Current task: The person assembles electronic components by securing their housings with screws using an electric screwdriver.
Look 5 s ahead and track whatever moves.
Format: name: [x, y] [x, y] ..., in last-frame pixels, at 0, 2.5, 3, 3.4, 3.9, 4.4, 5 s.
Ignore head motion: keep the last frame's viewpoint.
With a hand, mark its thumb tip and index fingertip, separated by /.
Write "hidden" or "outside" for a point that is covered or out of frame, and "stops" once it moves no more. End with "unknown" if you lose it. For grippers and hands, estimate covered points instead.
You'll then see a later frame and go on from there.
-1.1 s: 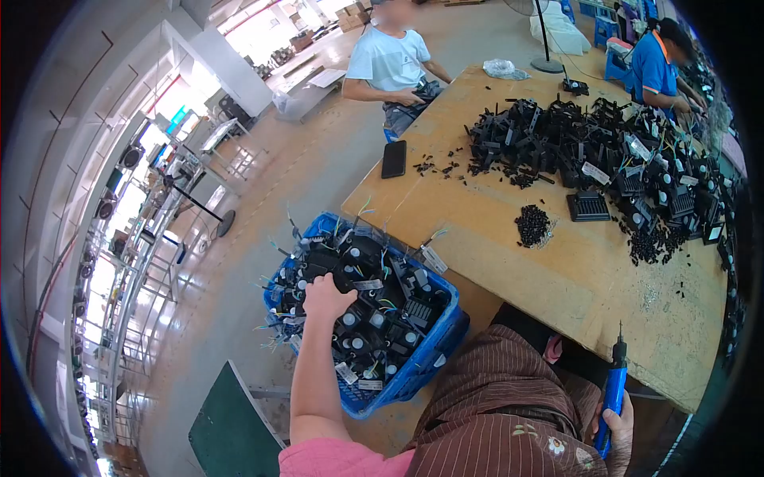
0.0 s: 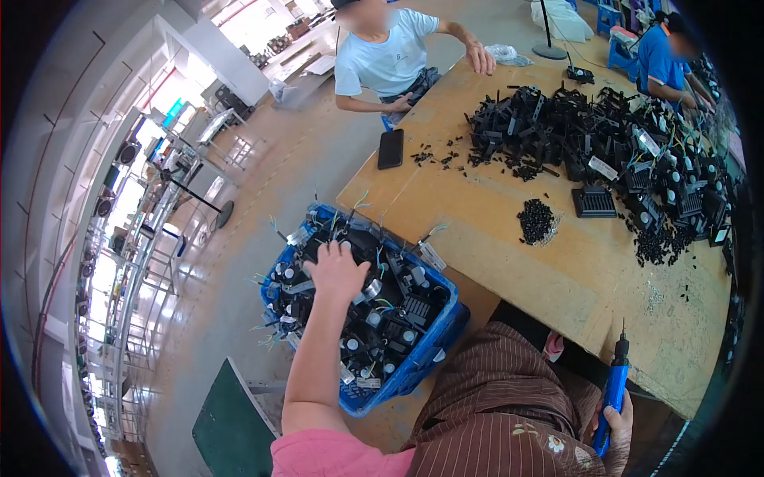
blue electric screwdriver: [615, 391] [700, 351] stops

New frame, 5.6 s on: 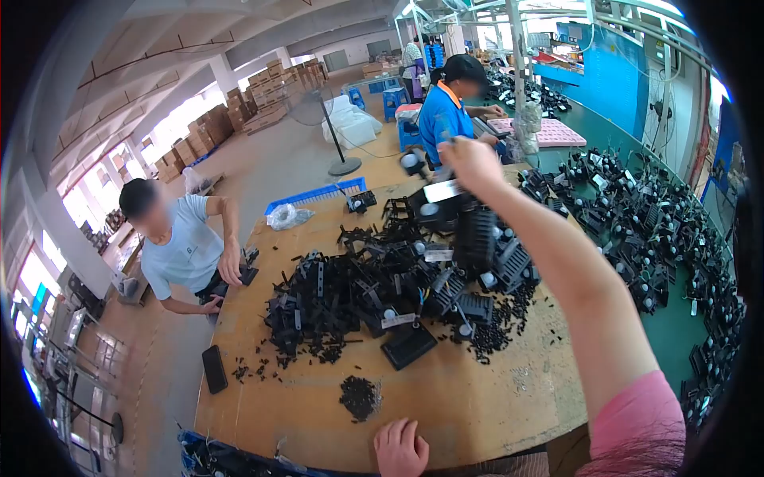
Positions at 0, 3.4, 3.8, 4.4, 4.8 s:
bunch of black floodlights: hidden hidden hidden [401, 227] [342, 277]

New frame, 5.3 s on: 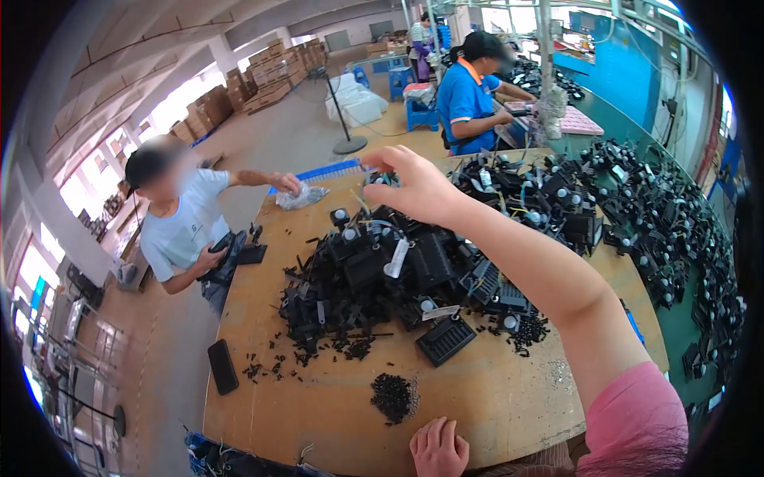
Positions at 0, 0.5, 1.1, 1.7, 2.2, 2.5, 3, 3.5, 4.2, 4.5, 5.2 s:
blue electric screwdriver: [634, 326] [634, 326] [634, 326] [627, 330] [629, 332] [630, 334] [629, 344] [629, 352] [625, 352] [623, 353] [609, 332]
black sensor floodlight: [446, 339] [446, 339] [446, 339] [452, 327] [451, 352] [500, 386] [507, 394] [499, 392] stops
black U-shaped bracket: hidden hidden hidden hidden hidden hidden hidden hidden [480, 411] [487, 426] [502, 429]
left hand: [456, 437]/[452, 424] [457, 438]/[455, 425] [542, 455]/[555, 439] [478, 340]/[439, 320] [470, 358]/[444, 334] [504, 404]/[506, 377] [503, 410]/[517, 387] [399, 301]/[401, 308] [467, 426]/[472, 418] [486, 426]/[491, 421] [471, 420]/[452, 398]

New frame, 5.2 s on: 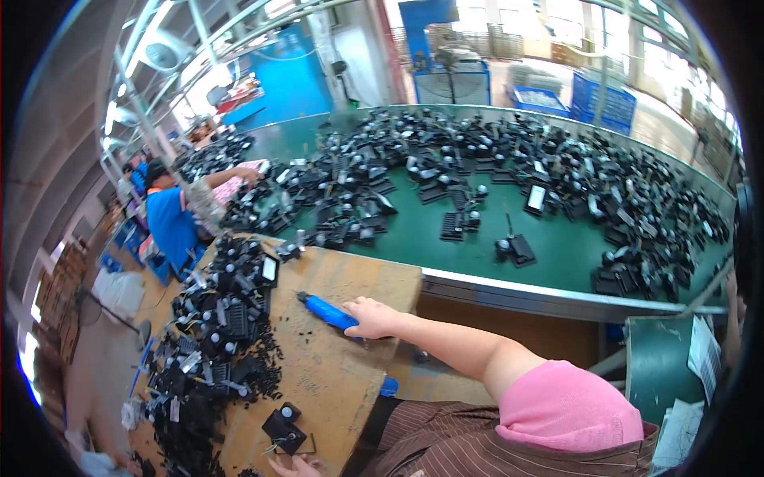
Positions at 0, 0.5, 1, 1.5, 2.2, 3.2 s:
black sensor floodlight: [518, 249] [510, 250] [407, 221] [359, 189] hidden hidden
heap of black floodlights: [346, 218] [346, 218] [346, 221] [327, 215] [298, 191] [347, 171]
left hand: [293, 459]/[269, 457] [277, 464]/[252, 462] [342, 249]/[317, 226] [314, 218]/[295, 203] [327, 213]/[314, 195] [337, 218]/[331, 210]
right hand: [352, 332]/[352, 307] [501, 266]/[521, 231] [387, 247]/[405, 211] [341, 218]/[356, 190] [323, 196]/[328, 177] [365, 158]/[379, 149]

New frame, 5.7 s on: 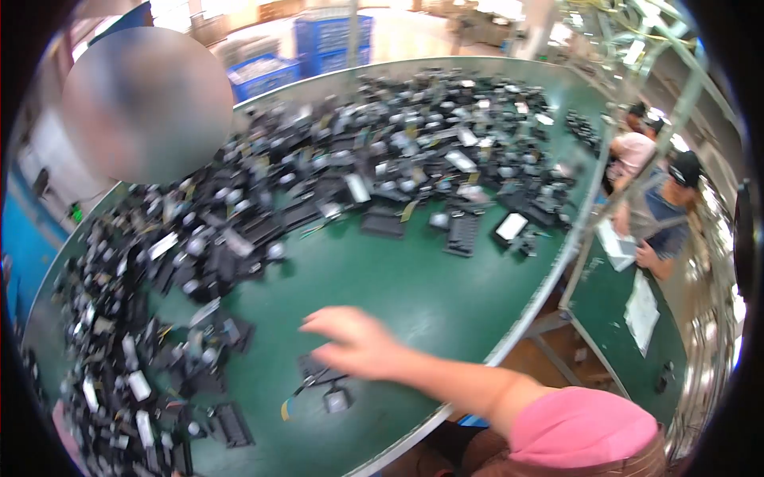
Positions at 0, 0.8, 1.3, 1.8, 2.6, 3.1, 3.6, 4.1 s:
black sensor floodlight: [322, 372] [191, 425] outside hidden hidden hidden hidden hidden
left hand: [184, 474]/[181, 475] outside outside outside unknown
right hand: [322, 357]/[308, 326] [220, 424]/[193, 393] outside outside outside outside outside outside

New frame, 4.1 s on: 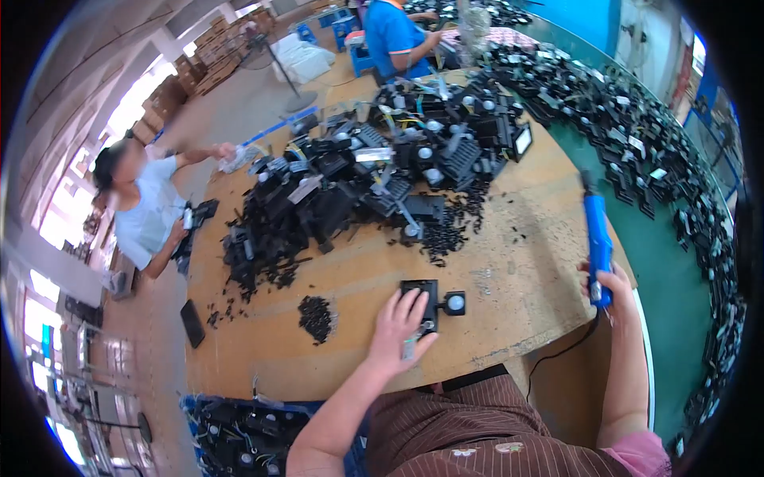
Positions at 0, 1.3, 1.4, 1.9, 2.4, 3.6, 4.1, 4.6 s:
blue electric screwdriver: [598, 242] [554, 298] [562, 304] [519, 418] [521, 418] [522, 404] [518, 401] [516, 397]
black sensor floodlight: [420, 305] [445, 311] stops
left hand: [432, 334]/[424, 294] [315, 285]/[314, 284] [315, 283]/[315, 281] [431, 356]/[435, 350] [445, 361]/[449, 356] [455, 344]/[453, 339] [454, 343]/[453, 339] [438, 320]/[438, 315]
right hand: [599, 272]/[587, 255] [555, 319]/[552, 301] [561, 329]/[558, 308] [528, 448]/[513, 397] [525, 444]/[513, 398] [521, 425]/[515, 384] [517, 422]/[512, 382] [514, 420]/[511, 380]

